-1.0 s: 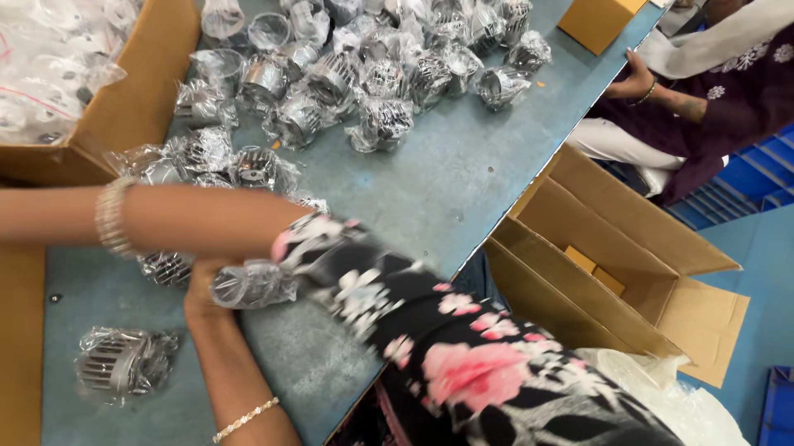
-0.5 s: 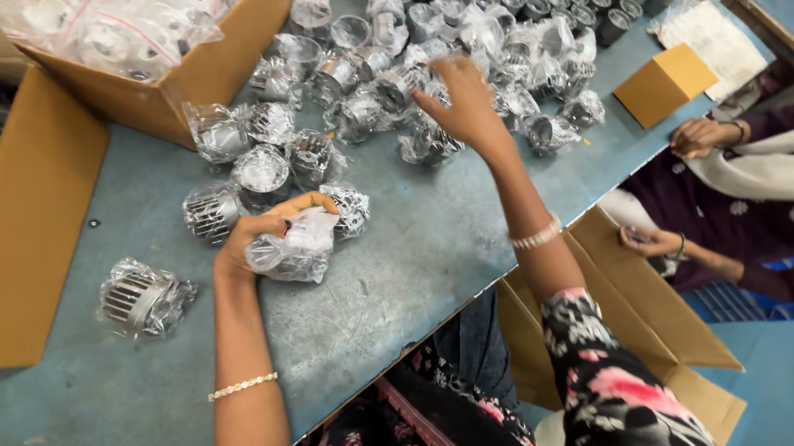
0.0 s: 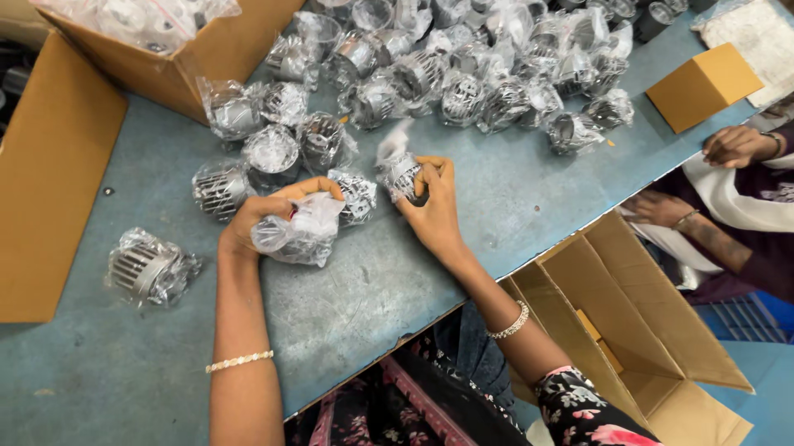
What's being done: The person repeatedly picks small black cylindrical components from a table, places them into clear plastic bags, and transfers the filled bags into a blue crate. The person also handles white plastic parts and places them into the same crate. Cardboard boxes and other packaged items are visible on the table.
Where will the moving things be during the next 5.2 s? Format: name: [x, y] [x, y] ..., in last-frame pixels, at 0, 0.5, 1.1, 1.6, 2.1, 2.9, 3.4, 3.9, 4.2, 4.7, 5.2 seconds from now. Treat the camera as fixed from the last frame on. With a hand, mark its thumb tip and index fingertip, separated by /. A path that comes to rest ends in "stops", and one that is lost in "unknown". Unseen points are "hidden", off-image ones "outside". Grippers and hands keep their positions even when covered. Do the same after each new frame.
bunch of bagged clear plastic parts: [299, 230] [295, 234] [298, 242] [303, 240] [297, 242] [297, 239] [298, 230] [322, 295] [336, 348] [315, 363] [301, 396]
bagged finned metal cylinder: [402, 176] [437, 152] [431, 197] stops
bunch of bagged round plastic parts: hidden hidden hidden hidden hidden outside [460, 197] [457, 267] [419, 284] [398, 346] [373, 283]
left hand: [290, 214]/[338, 197] [283, 221]/[334, 200] [280, 226]/[334, 205] [281, 227]/[335, 205] [274, 226]/[330, 204] [274, 227]/[327, 204] [265, 220]/[308, 167] [287, 324]/[307, 276] [285, 379]/[317, 323] [283, 385]/[294, 331] [266, 429]/[275, 337]
right hand: [396, 195]/[418, 190] [417, 167]/[440, 134] [362, 163]/[374, 114] unknown

